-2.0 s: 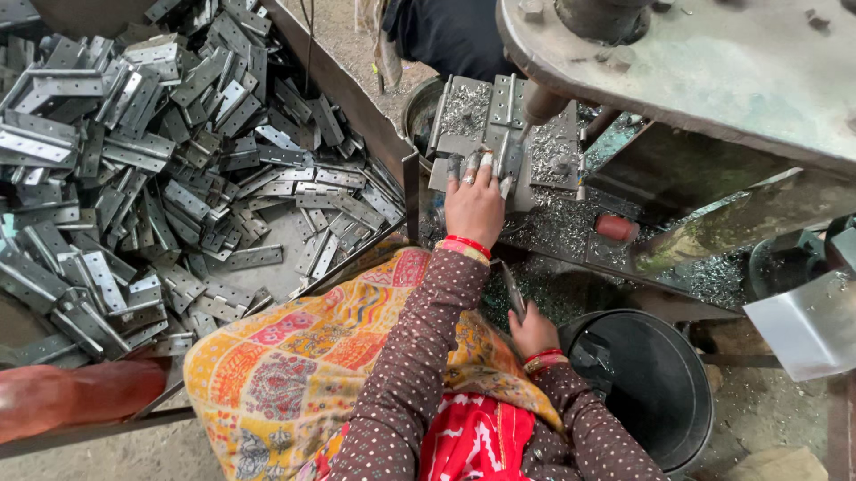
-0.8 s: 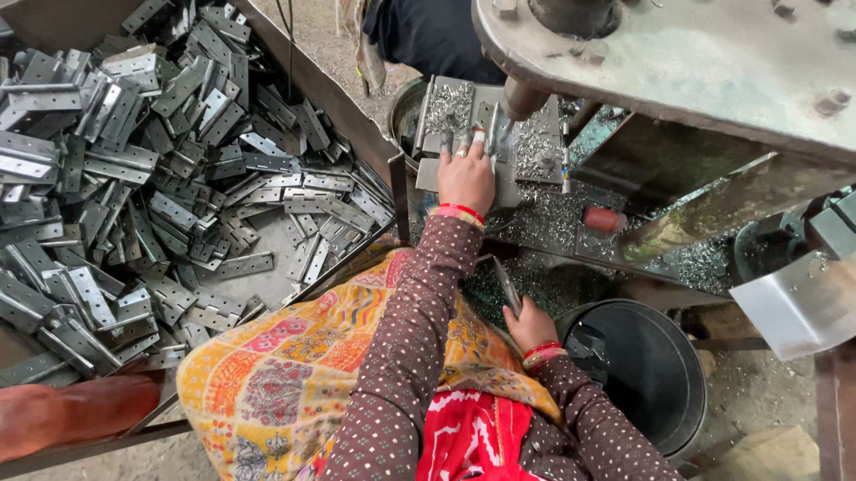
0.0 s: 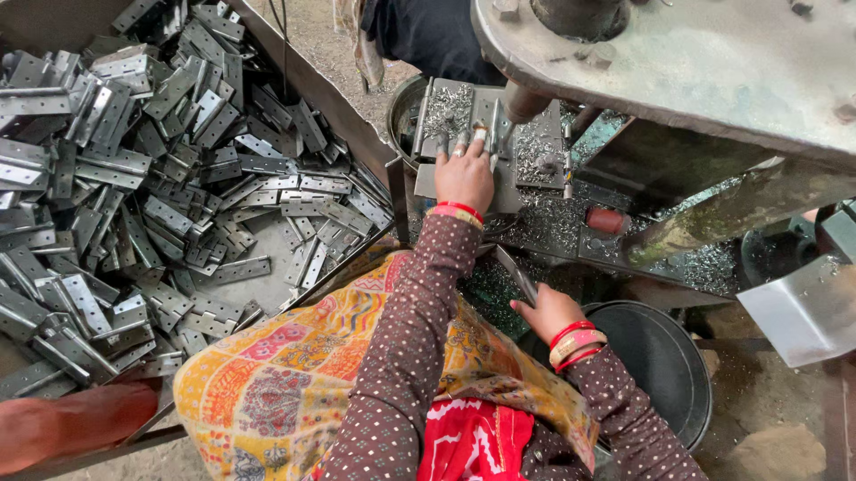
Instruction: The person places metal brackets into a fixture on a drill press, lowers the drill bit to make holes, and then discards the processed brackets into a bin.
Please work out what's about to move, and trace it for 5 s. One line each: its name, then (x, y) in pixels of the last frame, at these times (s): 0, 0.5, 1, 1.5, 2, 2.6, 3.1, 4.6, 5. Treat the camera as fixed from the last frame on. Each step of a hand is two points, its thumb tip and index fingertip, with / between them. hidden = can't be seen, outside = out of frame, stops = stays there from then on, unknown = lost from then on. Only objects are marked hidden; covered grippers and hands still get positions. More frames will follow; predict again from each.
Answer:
steel hinge bracket: (494, 126) (494, 118) (504, 205) (483, 167) (488, 158) (484, 157) (487, 153) (491, 115) (485, 112)
left hand: (485, 163)/(485, 159) (486, 154)/(487, 155) (496, 228)/(499, 217) (473, 180)/(461, 151) (490, 188)/(482, 180) (483, 182)/(478, 171) (482, 186)/(479, 177) (490, 154)/(485, 158) (442, 197)/(441, 183)
right hand: (515, 305)/(537, 302) (507, 311)/(526, 314) (507, 301)/(529, 299) (508, 298)/(530, 298) (511, 305)/(531, 306) (512, 300)/(534, 299) (506, 306)/(526, 305) stops

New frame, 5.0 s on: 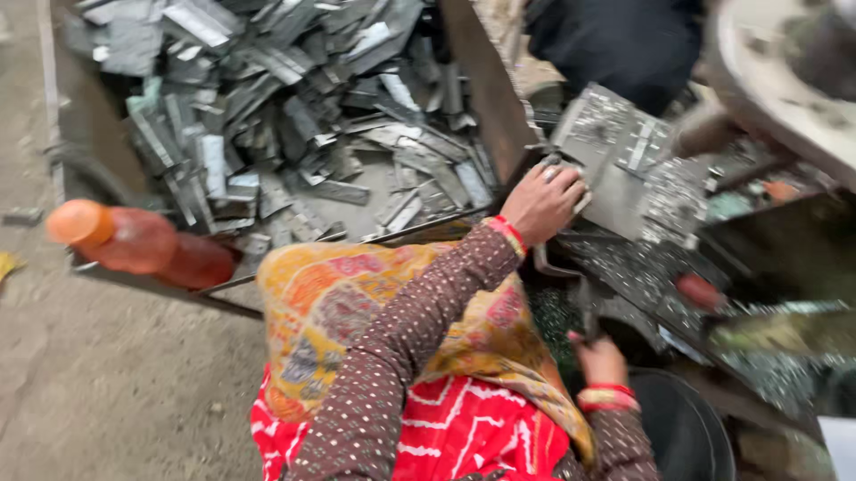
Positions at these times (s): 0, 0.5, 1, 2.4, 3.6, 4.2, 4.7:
bent metal lever handle: (586, 307) (623, 315) (626, 319) (596, 311) (592, 304) (579, 317) (577, 322)
steel hinge bracket: (641, 146) (641, 146) (641, 146) (641, 146) (641, 146) (662, 135) (683, 125)
steel hinge bracket: hidden hidden (385, 143) (636, 187) (632, 181) (635, 181) (653, 171)
left hand: (574, 205)/(580, 192) (380, 138)/(379, 118) (401, 154)/(402, 154) (625, 222)/(618, 202) (613, 212)/(610, 204) (612, 215)/(612, 202) (630, 208)/(625, 200)
right hand: (570, 332)/(583, 337) (608, 344)/(621, 360) (610, 345)/(623, 360) (583, 335)/(600, 342) (581, 331)/(602, 341) (566, 338)/(584, 349) (568, 341)/(581, 347)

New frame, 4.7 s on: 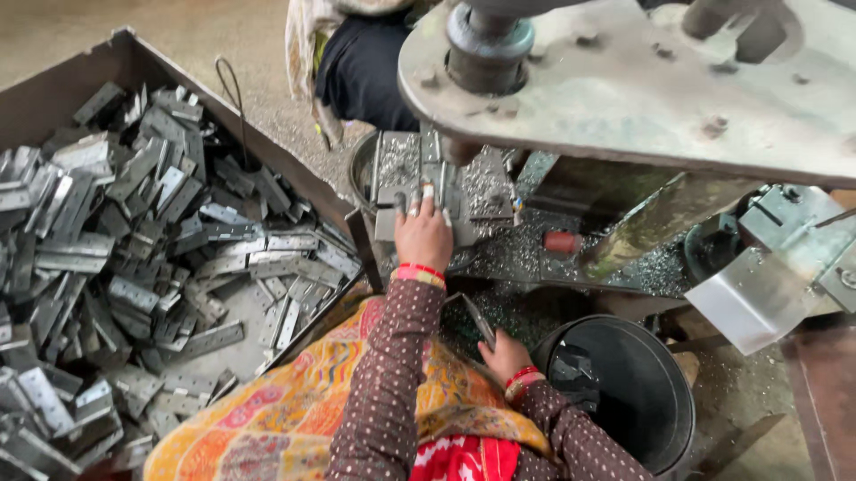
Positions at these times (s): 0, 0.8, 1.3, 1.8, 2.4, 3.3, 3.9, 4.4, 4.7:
bent metal lever handle: (480, 322) (483, 304) (479, 321) (478, 323) (483, 307) (483, 309) (479, 312) (477, 314) (482, 309)
steel hinge bracket: (440, 184) (437, 182) (437, 178) (439, 166) (457, 253) (445, 216) (433, 201) (433, 196) (437, 187)
left hand: (442, 221)/(437, 216) (439, 211)/(434, 216) (434, 214)/(434, 216) (438, 206)/(437, 208) (452, 276)/(450, 264) (448, 249)/(438, 230) (438, 227)/(431, 215) (437, 226)/(429, 216) (438, 217)/(436, 214)

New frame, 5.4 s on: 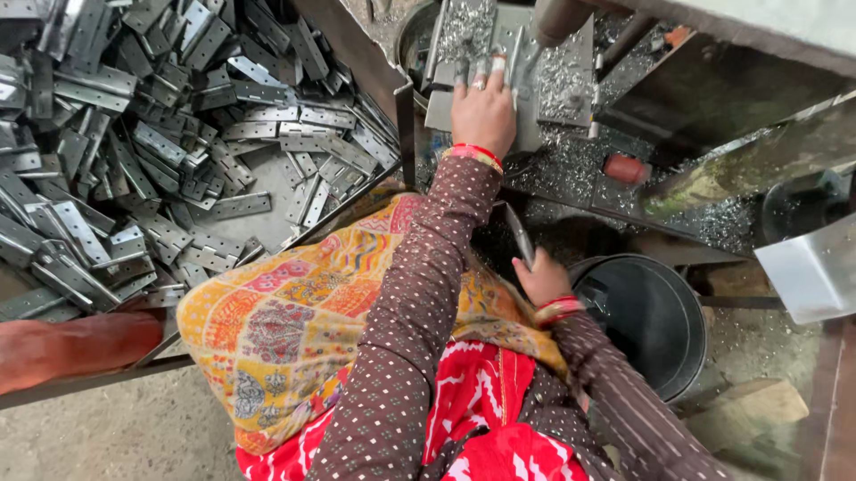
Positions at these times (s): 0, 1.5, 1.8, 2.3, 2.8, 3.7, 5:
bent metal lever handle: (519, 235) (556, 217) (563, 218) (566, 219) (571, 232) (522, 226) (514, 244)
steel hinge bracket: (515, 57) (521, 47) (521, 47) (521, 47) (521, 47) (521, 47) (528, 43)
steel hinge bracket: hidden hidden hidden hidden (115, 92) (518, 110) (521, 84)
left hand: (506, 100)/(504, 92) (184, 175)/(151, 168) (185, 177)/(167, 172) (181, 147)/(144, 138) (135, 100)/(118, 72) (520, 159)/(519, 128) (516, 117)/(504, 110)
right hand: (516, 258)/(535, 259) (550, 251)/(566, 257) (556, 253)/(572, 262) (554, 252)/(571, 257) (556, 263)/(571, 266) (519, 257)/(541, 258) (515, 264)/(529, 261)

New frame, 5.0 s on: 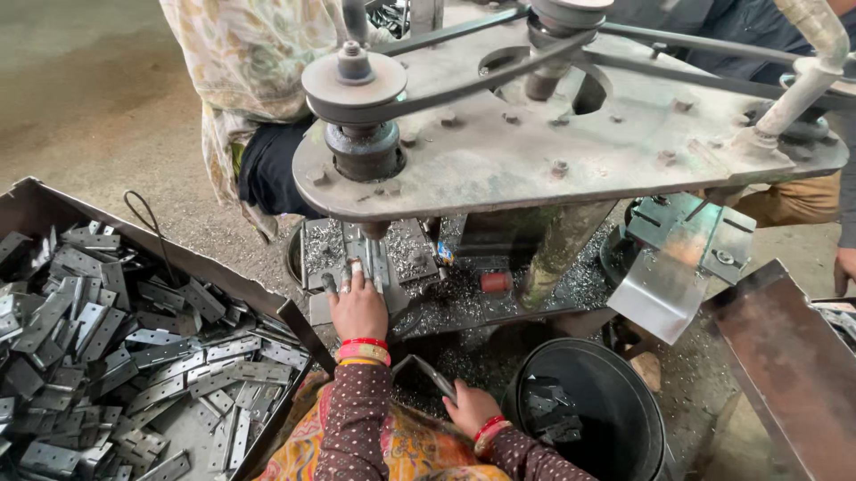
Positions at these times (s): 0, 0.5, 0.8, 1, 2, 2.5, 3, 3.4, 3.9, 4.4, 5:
bent metal lever handle: (436, 378) (439, 380) (437, 367) (440, 366) (433, 365) (431, 364) (436, 375) (430, 362) (434, 365) (430, 374) (433, 382)
steel hinge bracket: (369, 265) (367, 254) (366, 246) (366, 243) (386, 302) (369, 282) (371, 273) (372, 283) (367, 278) (362, 270) (363, 264)
left hand: (375, 288)/(366, 285) (374, 279)/(367, 279) (375, 280)/(369, 281) (375, 271)/(371, 279) (387, 317)/(382, 311) (374, 303)/(346, 286) (380, 297)/(364, 284) (379, 306)/(368, 296) (371, 303)/(362, 293) stops

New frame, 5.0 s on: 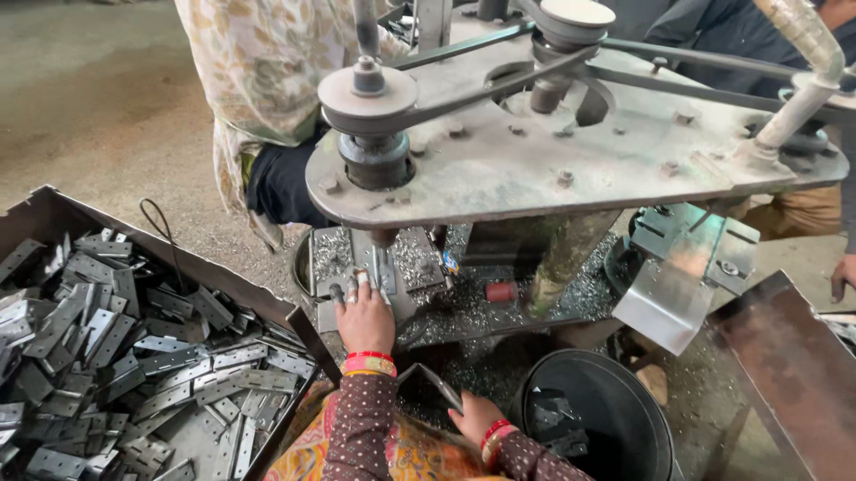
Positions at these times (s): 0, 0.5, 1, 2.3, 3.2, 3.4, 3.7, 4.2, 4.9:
bent metal lever handle: (443, 387) (448, 386) (449, 388) (484, 362) (467, 375) stops
steel hinge bracket: (377, 270) (378, 259) (380, 257) (397, 246) (397, 246) (397, 246) (397, 246) (397, 246) (392, 235)
steel hinge bracket: hidden hidden hidden outside (406, 296) (407, 292) (413, 294) (403, 281) (399, 277)
left hand: (384, 302)/(374, 293) (384, 293)/(376, 288) (385, 285)/(382, 283) outside (391, 332)/(405, 320) (392, 345)/(398, 318) (425, 319)/(405, 301) (413, 301)/(402, 293) (404, 300)/(396, 289)
right hand: (449, 411)/(463, 408) (455, 406)/(466, 392) (454, 409)/(466, 402) (486, 389)/(501, 381) (476, 402)/(494, 396) stops

